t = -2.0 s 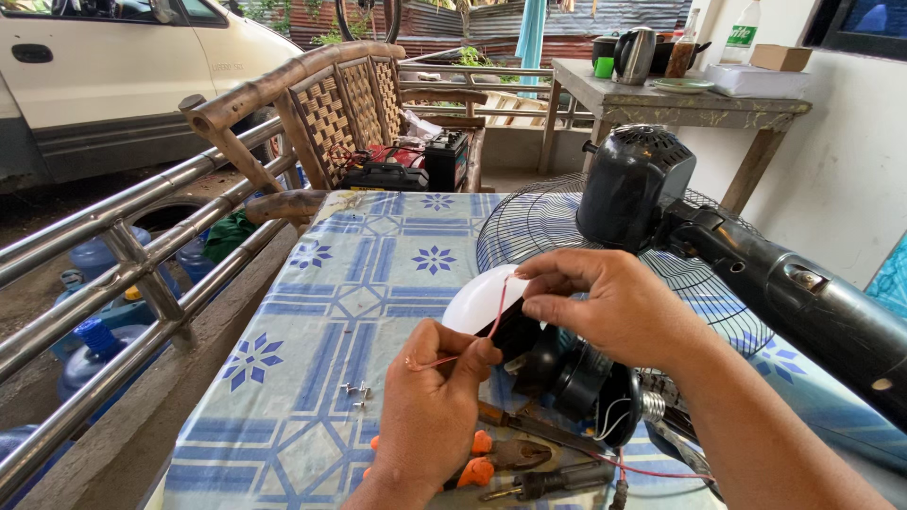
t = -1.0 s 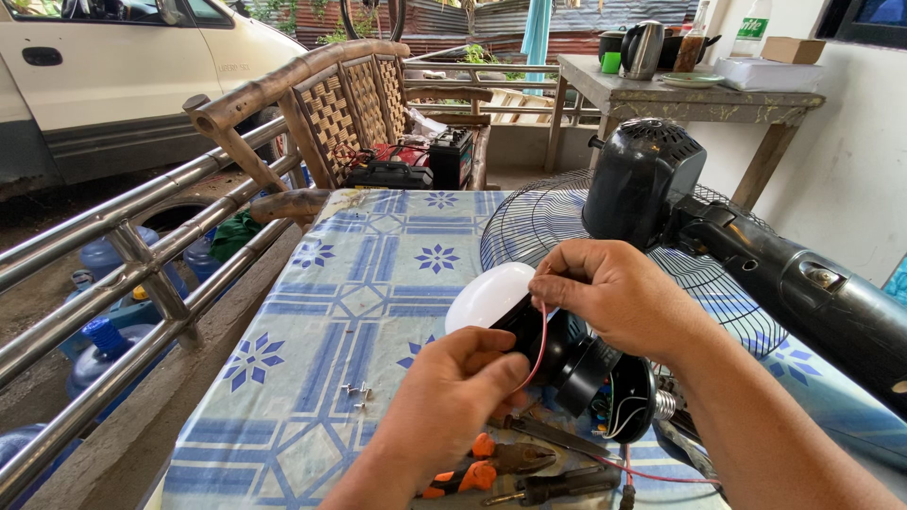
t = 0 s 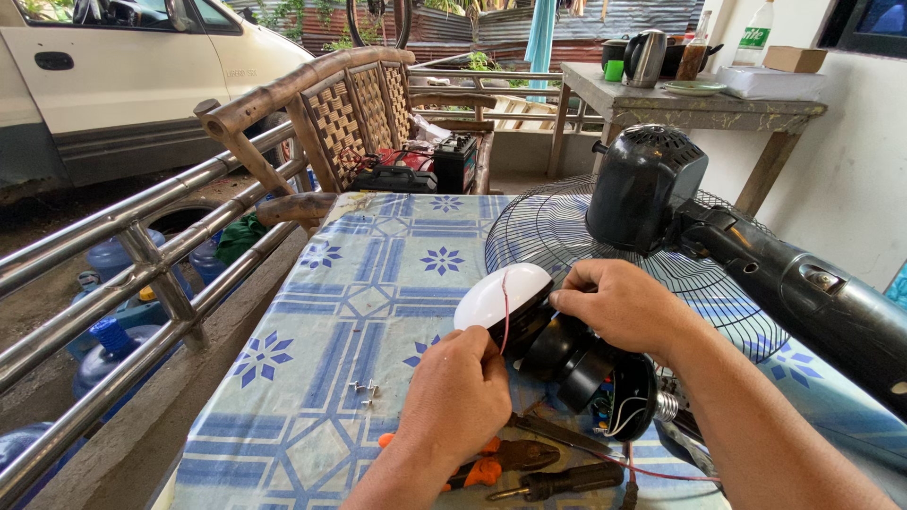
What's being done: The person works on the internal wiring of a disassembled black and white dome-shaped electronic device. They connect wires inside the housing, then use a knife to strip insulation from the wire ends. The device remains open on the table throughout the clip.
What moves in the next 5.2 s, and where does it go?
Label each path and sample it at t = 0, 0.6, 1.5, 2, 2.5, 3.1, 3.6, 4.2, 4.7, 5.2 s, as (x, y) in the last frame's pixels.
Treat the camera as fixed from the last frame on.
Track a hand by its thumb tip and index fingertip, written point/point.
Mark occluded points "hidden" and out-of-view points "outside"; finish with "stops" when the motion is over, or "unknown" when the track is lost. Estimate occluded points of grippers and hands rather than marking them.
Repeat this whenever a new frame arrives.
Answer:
short red wire: (505, 337) (517, 344) (518, 350) (498, 325) (492, 327) (478, 345) (477, 341) (467, 368) (482, 360) (471, 359)
black bulb-shaped device with white dome: (561, 350) (561, 357) (554, 358) (552, 361) (556, 369) (549, 366) (543, 359) (532, 362) (536, 359) (532, 370)
left hand: (494, 358)/(487, 366) (502, 361)/(502, 352) (492, 364)/(509, 342) (490, 345)/(489, 339) (481, 351)/(480, 342) (471, 357)/(462, 371) (470, 366)/(462, 379) (457, 400)/(449, 421) (475, 385)/(468, 400) (462, 378)/(469, 383)
right hand: (551, 300)/(562, 310) (548, 306)/(537, 300) (550, 387)/(525, 296) (567, 389)/(520, 288) (547, 329)/(520, 306) (537, 293)/(522, 302) (525, 298)/(524, 283) (523, 291)/(537, 322) (528, 286)/(537, 320) (517, 317)/(515, 315)

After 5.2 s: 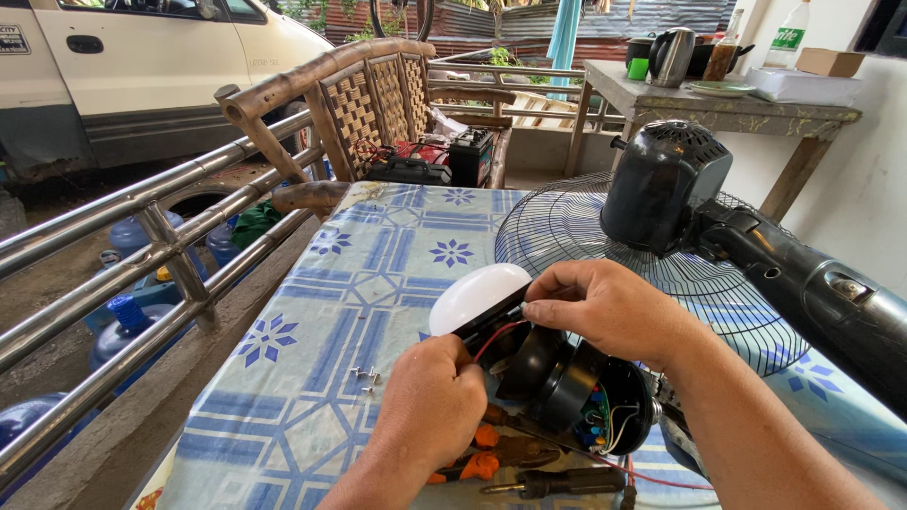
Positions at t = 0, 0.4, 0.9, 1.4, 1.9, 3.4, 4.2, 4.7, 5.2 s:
short red wire: (480, 351) (480, 357) (489, 345) (511, 344) (500, 318) (530, 312) (493, 352) (499, 363) (500, 353)
black bulb-shaped device with white dome: (541, 366) (556, 355) (554, 351) (555, 349) (552, 358) stops
left hand: (470, 369)/(477, 374) (465, 381)/(468, 349) (478, 355)/(473, 361) (498, 358)/(510, 357) (496, 330)/(505, 330) (530, 329)/(527, 334) (493, 347)/(495, 346) (495, 368)/(495, 368) (490, 361)/(500, 370)
right hand: (528, 311)/(527, 309) (557, 296)/(542, 296) (555, 296)/(537, 297) (557, 292)/(538, 291) (525, 296)/(510, 269) (553, 245)/(558, 262) (561, 318)/(533, 269) (570, 319)/(544, 308) (542, 321)/(546, 315)

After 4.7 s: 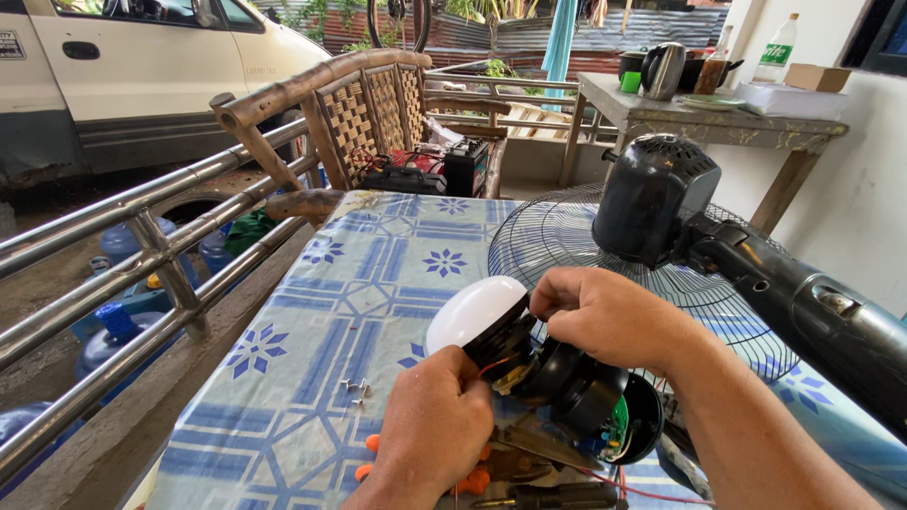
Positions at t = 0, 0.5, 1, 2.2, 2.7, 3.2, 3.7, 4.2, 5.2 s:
short red wire: (483, 371) (485, 361) (486, 361) (481, 361) (483, 359) (485, 351) (481, 336) (455, 312) (487, 334)
left hand: (479, 376)/(479, 376) (474, 369)/(485, 378) (484, 359)/(504, 366) (481, 339)/(491, 351) (474, 333)/(490, 346) (480, 339)/(495, 351) (477, 335)/(484, 350) (449, 314)/(461, 316) (485, 337)/(484, 338)
right hand: (553, 326)/(528, 315) (525, 329)/(530, 323) (519, 332)/(526, 317) (513, 320)/(531, 320) (515, 318)/(534, 318) (521, 313)/(537, 316) (535, 318)/(547, 321) (538, 306)/(549, 287) (517, 319)/(518, 325)

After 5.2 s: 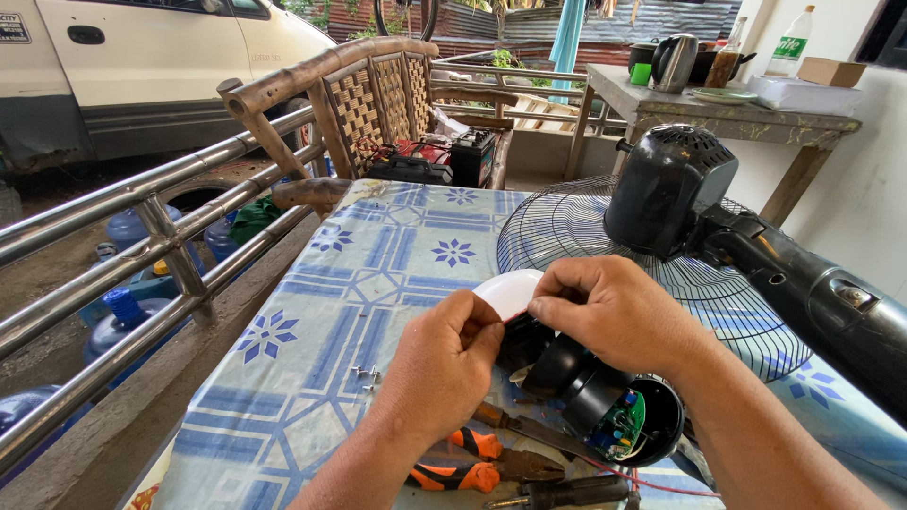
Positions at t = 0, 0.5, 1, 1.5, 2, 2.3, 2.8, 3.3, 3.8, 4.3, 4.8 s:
short red wire: (503, 323) (488, 317) (479, 319) (478, 313) (487, 314) (486, 319) (480, 314) (494, 303) (516, 289) (508, 270) (502, 267)
black bulb-shaped device with white dome: (564, 366) (566, 351) (540, 346) (536, 345) (544, 346) (545, 350) (555, 351) (565, 357) (563, 355) (562, 345) (555, 342)
left hand: (501, 326)/(499, 328) (491, 317)/(490, 322) (475, 323)/(475, 339) (474, 322)/(482, 334) (483, 319)/(482, 336) (487, 316)/(488, 331) (476, 312)/(475, 317) (489, 307)/(484, 313) (517, 286)/(511, 295) (501, 276)/(501, 282) (501, 269)/(502, 276)
right hand: (534, 309)/(535, 315) (542, 284)/(543, 260) (556, 272)/(571, 280) (556, 271)/(570, 283) (566, 283)/(564, 278) (533, 302)/(524, 254) (560, 301)/(530, 282) (533, 338)/(555, 305) (570, 313)/(596, 330) (571, 301)/(555, 294) (565, 279)/(552, 290)

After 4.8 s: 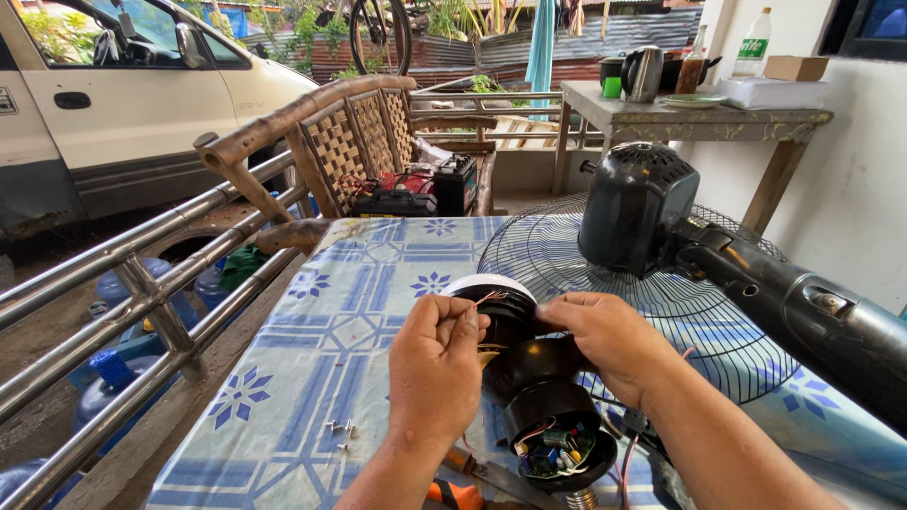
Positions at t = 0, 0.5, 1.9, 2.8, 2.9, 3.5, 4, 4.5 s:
short red wire: (473, 306) (495, 318) (492, 307) (500, 332) (481, 325) (497, 349) (507, 334) (512, 329)
black bulb-shaped device with white dome: (536, 377) (534, 376) (529, 382) (514, 389) (518, 389) (530, 402) (546, 407) (545, 405)
left hand: (473, 308)/(475, 315) (491, 323)/(489, 323) (492, 314)/(491, 313) (492, 336)/(485, 339) (477, 331)/(475, 335) (498, 348)/(497, 357) (501, 334)/(505, 343) (504, 330)/(508, 340)
right hand: (543, 310)/(532, 321) (525, 327)/(519, 327) (542, 338)/(542, 328) (525, 336)/(522, 336) (526, 340)/(523, 338) (536, 347)/(531, 346) (552, 366)/(545, 336) (552, 355)/(546, 329)

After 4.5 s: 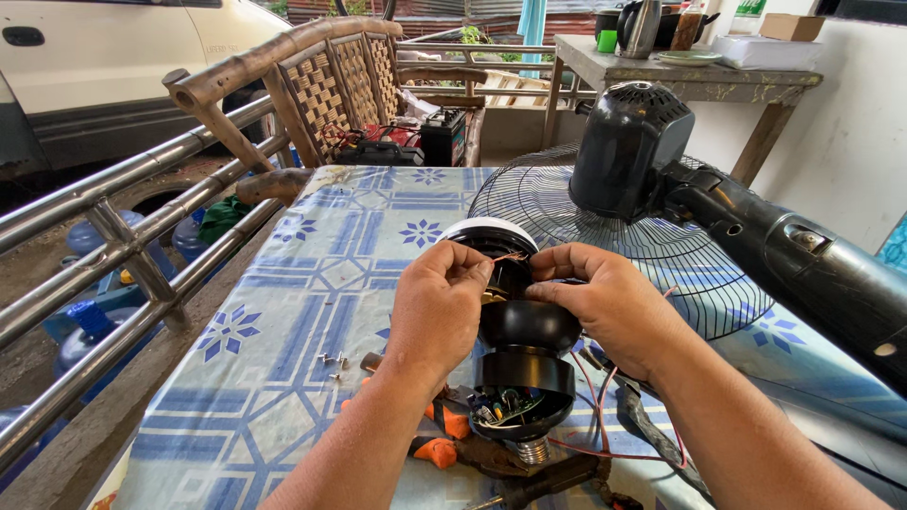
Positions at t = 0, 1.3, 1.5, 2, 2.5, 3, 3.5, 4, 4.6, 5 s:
black bulb-shaped device with white dome: (524, 334) (522, 335) (522, 335) (522, 335) (524, 333) (510, 329) stops
left hand: (486, 263)/(490, 273) (501, 271)/(501, 280) (496, 270)/(496, 280) (493, 273)/(492, 290) (484, 270)/(483, 283) (475, 254)/(486, 265) (475, 283)/(471, 297) (474, 276)/(475, 287) (478, 266)/(475, 272) (483, 267)/(486, 279)
right hand: (532, 289)/(527, 267) (533, 259)/(527, 282) (523, 272)/(513, 269) (527, 260)/(514, 280) (537, 283)/(524, 278) (532, 288)/(519, 278) (525, 263)/(529, 262) (523, 263)/(529, 267) stops

